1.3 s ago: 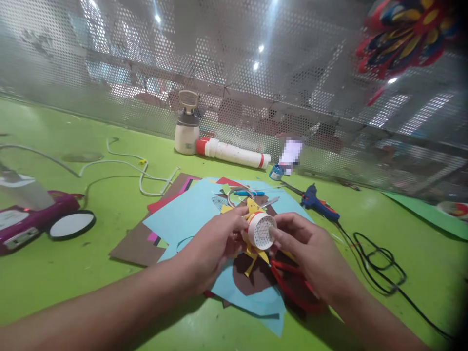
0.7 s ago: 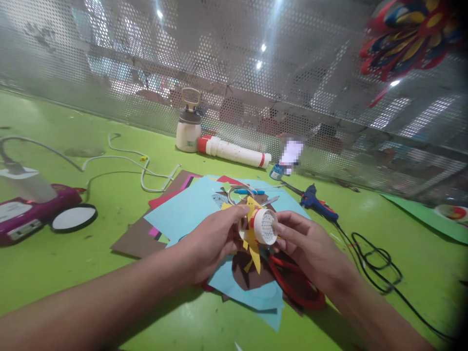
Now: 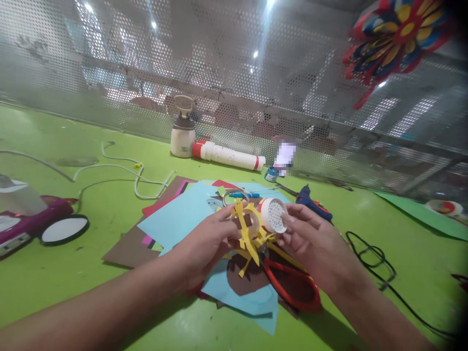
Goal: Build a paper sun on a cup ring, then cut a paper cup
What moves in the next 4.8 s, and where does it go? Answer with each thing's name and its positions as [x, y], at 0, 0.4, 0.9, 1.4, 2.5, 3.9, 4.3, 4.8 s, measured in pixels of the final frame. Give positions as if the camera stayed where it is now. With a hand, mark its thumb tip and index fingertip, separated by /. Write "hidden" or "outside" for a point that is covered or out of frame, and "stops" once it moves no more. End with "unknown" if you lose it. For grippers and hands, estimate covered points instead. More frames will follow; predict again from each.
white paper cup ring with red band and yellow paper sun cutouts: [266, 219] [261, 224] [253, 225] [255, 228] [257, 235] [258, 234] [259, 232] [262, 232]
left hand: [246, 237]/[261, 208] [253, 243]/[267, 208] [263, 228]/[248, 206] [259, 228]/[252, 207] [259, 257]/[264, 218] [258, 251]/[268, 220] [257, 240]/[272, 216] [258, 243]/[274, 216]
right hand: [282, 215]/[281, 209] [273, 220]/[267, 210] [269, 223]/[264, 208] [263, 238]/[262, 210] [254, 248]/[257, 221] [259, 247]/[258, 219] [258, 246]/[260, 221] [258, 246]/[266, 217]

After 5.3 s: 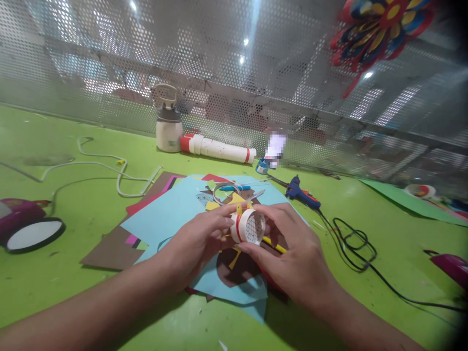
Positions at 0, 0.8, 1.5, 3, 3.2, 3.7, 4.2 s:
white paper cup ring with red band and yellow paper sun cutouts: [248, 226] [248, 223] [245, 224] [234, 226] stops
left hand: [241, 224]/[260, 211] [244, 232]/[260, 216] [247, 225]/[254, 211] [233, 211]/[242, 198] [233, 209]/[242, 198] [233, 212]/[243, 200] [233, 210]/[244, 204]
right hand: [244, 240]/[251, 210] [249, 239]/[256, 207] [259, 221]/[254, 215] [251, 238]/[252, 229] [251, 238]/[252, 227] [250, 241]/[244, 219] [249, 243]/[241, 220]

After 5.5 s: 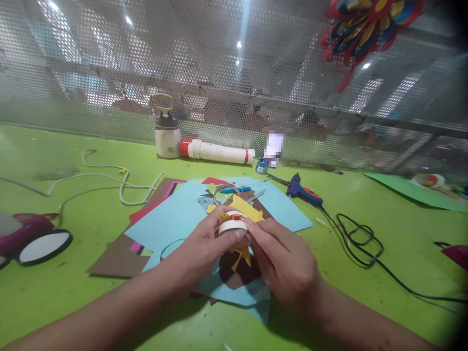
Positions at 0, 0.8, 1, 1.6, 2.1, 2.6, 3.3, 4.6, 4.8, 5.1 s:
white paper cup ring with red band and yellow paper sun cutouts: [233, 226] [232, 227] [232, 227] [231, 228] [231, 230] [236, 229] [235, 226] [233, 224] [235, 222] [244, 222]
left hand: [248, 228]/[246, 218] [250, 227]/[247, 219] [249, 229]/[247, 219] [249, 231]/[247, 217] [249, 232]/[248, 219] [250, 228]/[250, 218] [240, 220]/[247, 209] [230, 207]/[238, 208] [230, 209]/[238, 206] [244, 217]/[243, 208]
right hand: [251, 244]/[244, 222] [253, 243]/[242, 221] [254, 243]/[242, 223] [254, 243]/[239, 223] [254, 243]/[238, 225] [252, 237]/[244, 223] [254, 239]/[248, 223] [255, 237]/[253, 227] [258, 238]/[256, 226] [260, 232]/[258, 222]

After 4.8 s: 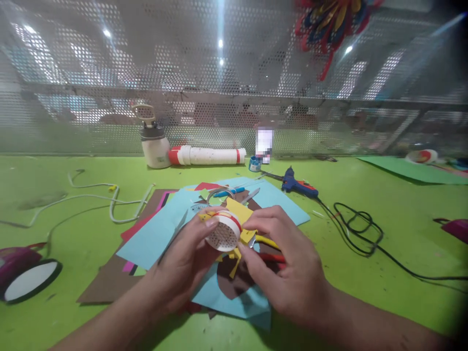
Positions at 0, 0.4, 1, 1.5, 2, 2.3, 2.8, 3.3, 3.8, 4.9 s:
white paper cup ring with red band and yellow paper sun cutouts: [223, 231] [232, 229] [234, 231] [229, 237] [227, 239] [227, 239] [227, 239] [227, 238] [228, 237] [228, 233]
left hand: [218, 218]/[227, 213] [231, 225]/[231, 214] [233, 229]/[235, 211] [231, 225]/[237, 218] unknown
right hand: [248, 245]/[243, 233] [250, 238]/[246, 227] [260, 241]/[244, 235] [251, 248]/[238, 244] [248, 253]/[233, 244] [247, 253]/[232, 245] [245, 254]/[230, 247] [244, 251]/[234, 244] [247, 251]/[235, 245] [253, 236]/[245, 229]

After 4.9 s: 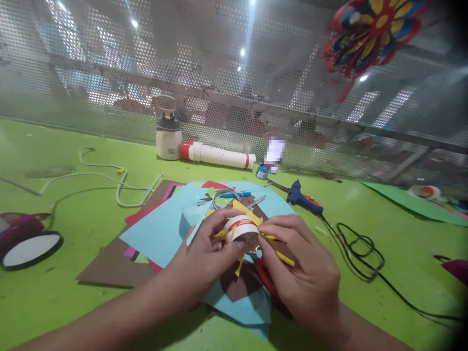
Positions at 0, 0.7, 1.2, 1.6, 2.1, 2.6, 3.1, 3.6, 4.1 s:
white paper cup ring with red band and yellow paper sun cutouts: [241, 234] [242, 235] [242, 239] [243, 239] [268, 206] [281, 204] [269, 216] [254, 227] [252, 233]
light blue paper scrap with a round cutout: [224, 297] [217, 257] [219, 250] [204, 257] [214, 248] [252, 276] [238, 266] [226, 260] [235, 281]
left hand: [253, 238]/[249, 220] [252, 234]/[241, 220] [253, 234]/[246, 216] [233, 210]/[241, 221] [229, 266]/[211, 283] [270, 172]/[266, 180] [276, 207]/[271, 210] [262, 221]/[262, 213] [266, 228]/[260, 223]
right hand: [266, 241]/[260, 233] [254, 239]/[248, 221] [254, 238]/[244, 227] [256, 238]/[246, 226] [282, 206]/[275, 203] [299, 205]/[285, 201] [286, 211]/[273, 206] [268, 225]/[260, 215] [267, 230]/[260, 214]

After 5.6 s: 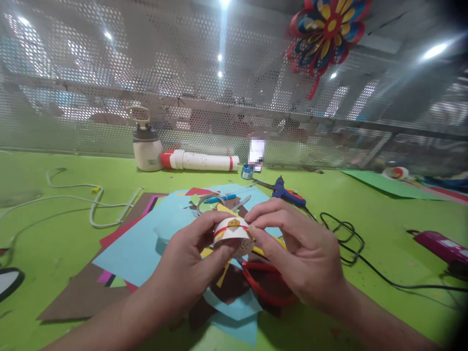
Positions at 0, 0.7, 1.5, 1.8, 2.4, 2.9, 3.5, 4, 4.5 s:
white paper cup ring with red band and yellow paper sun cutouts: [233, 235] [235, 247] [229, 240] [228, 241] [226, 236] [226, 238] [231, 242] [232, 245] [231, 246]
light blue paper scrap with a round cutout: [213, 294] [207, 303] [206, 302] [203, 305] stops
left hand: [240, 244]/[242, 229] [245, 244]/[239, 240] [238, 231]/[245, 221] [236, 233]/[246, 221] [231, 227]/[240, 213] [234, 228]/[237, 216] [241, 236]/[237, 229] [238, 233]/[242, 230] [225, 222]/[234, 229]
right hand: [254, 233]/[250, 237] [248, 224]/[249, 230] [263, 221]/[246, 216] [256, 236]/[232, 218] [257, 239]/[229, 213] [254, 244]/[229, 215] [260, 224]/[249, 203] [240, 234]/[235, 207] [239, 237]/[236, 211]

